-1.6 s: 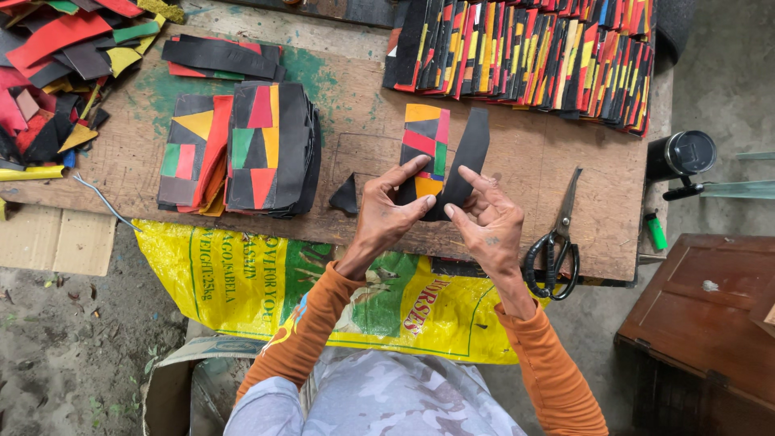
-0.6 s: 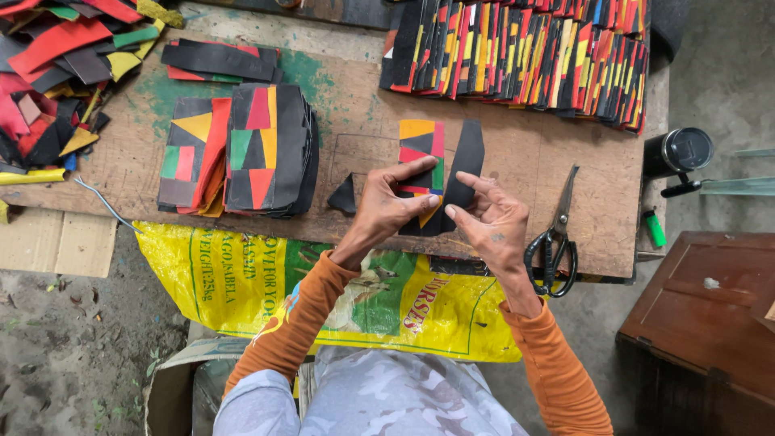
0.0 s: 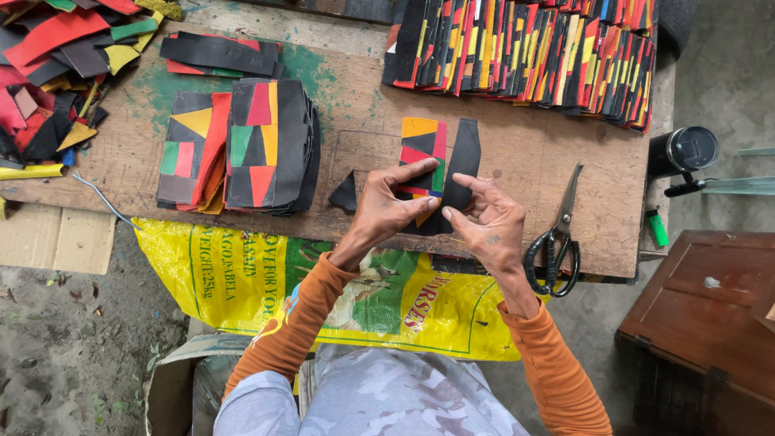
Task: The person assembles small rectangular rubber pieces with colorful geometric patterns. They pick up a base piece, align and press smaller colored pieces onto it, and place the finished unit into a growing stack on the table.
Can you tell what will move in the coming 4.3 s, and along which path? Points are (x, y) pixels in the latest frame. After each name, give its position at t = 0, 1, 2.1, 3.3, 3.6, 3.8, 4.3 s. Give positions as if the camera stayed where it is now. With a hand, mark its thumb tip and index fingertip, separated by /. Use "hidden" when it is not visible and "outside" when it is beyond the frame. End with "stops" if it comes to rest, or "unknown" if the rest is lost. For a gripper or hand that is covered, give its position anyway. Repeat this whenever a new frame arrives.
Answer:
multicolored geometric patchwork rubber piece: (421, 168) (424, 181) (428, 188) (423, 205) (418, 203) (416, 210) (414, 212)
curved black rubber strip: (461, 172) (464, 184) (467, 191) (455, 209) (452, 208) (448, 212) (446, 214)

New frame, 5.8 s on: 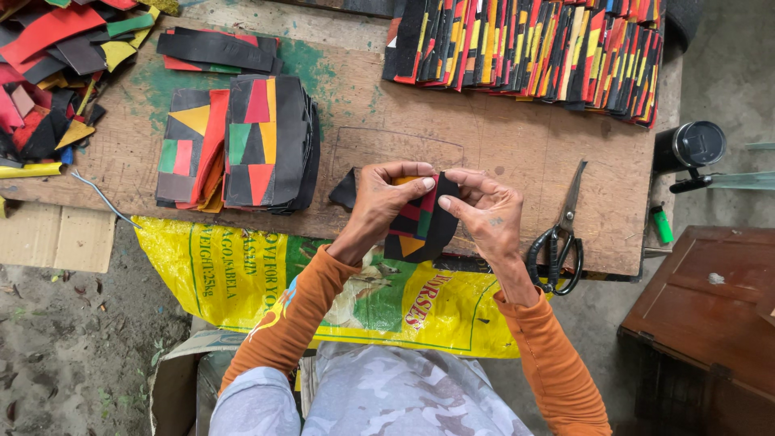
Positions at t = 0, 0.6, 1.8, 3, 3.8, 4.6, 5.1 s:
multicolored geometric patchwork rubber piece: (413, 216) (413, 216) (415, 197) (417, 179) stops
curved black rubber strip: (442, 218) (438, 221) (449, 201) (449, 176) stops
small black triangular block: (344, 190) (344, 190) (344, 190) hidden (363, 178) hidden hidden
left hand: (430, 182)/(432, 171) (432, 183)/(433, 174) (431, 185)/(420, 160) (396, 173)/(382, 148) (368, 188)/(361, 177) (431, 147)/(423, 153) (436, 151)/(426, 159)
right hand: (444, 200)/(449, 174) (440, 203)/(444, 178) (449, 191)/(442, 187) (446, 216)/(459, 185) (437, 187)/(440, 161) (446, 182)/(448, 171) (447, 178)/(449, 168)

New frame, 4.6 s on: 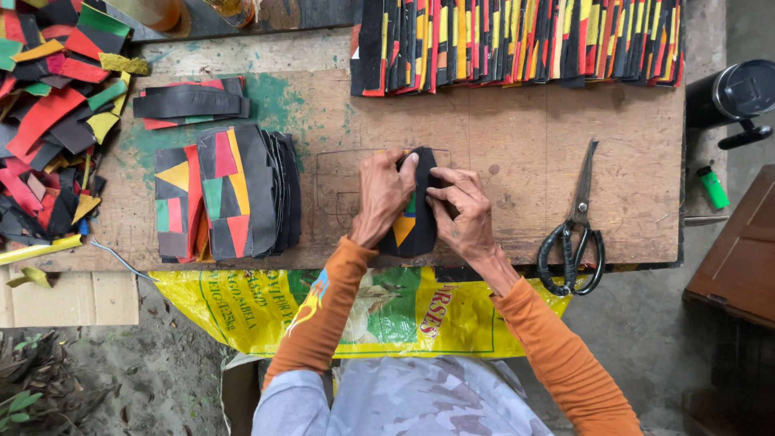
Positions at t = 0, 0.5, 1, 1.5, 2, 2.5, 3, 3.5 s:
left hand: (413, 161)/(407, 166) (420, 162)/(411, 171) (417, 174)/(409, 185) (400, 179)/(385, 197) (405, 173)/(396, 180) (415, 203)/(402, 206) (405, 239)/(391, 238) (417, 216)/(407, 222)

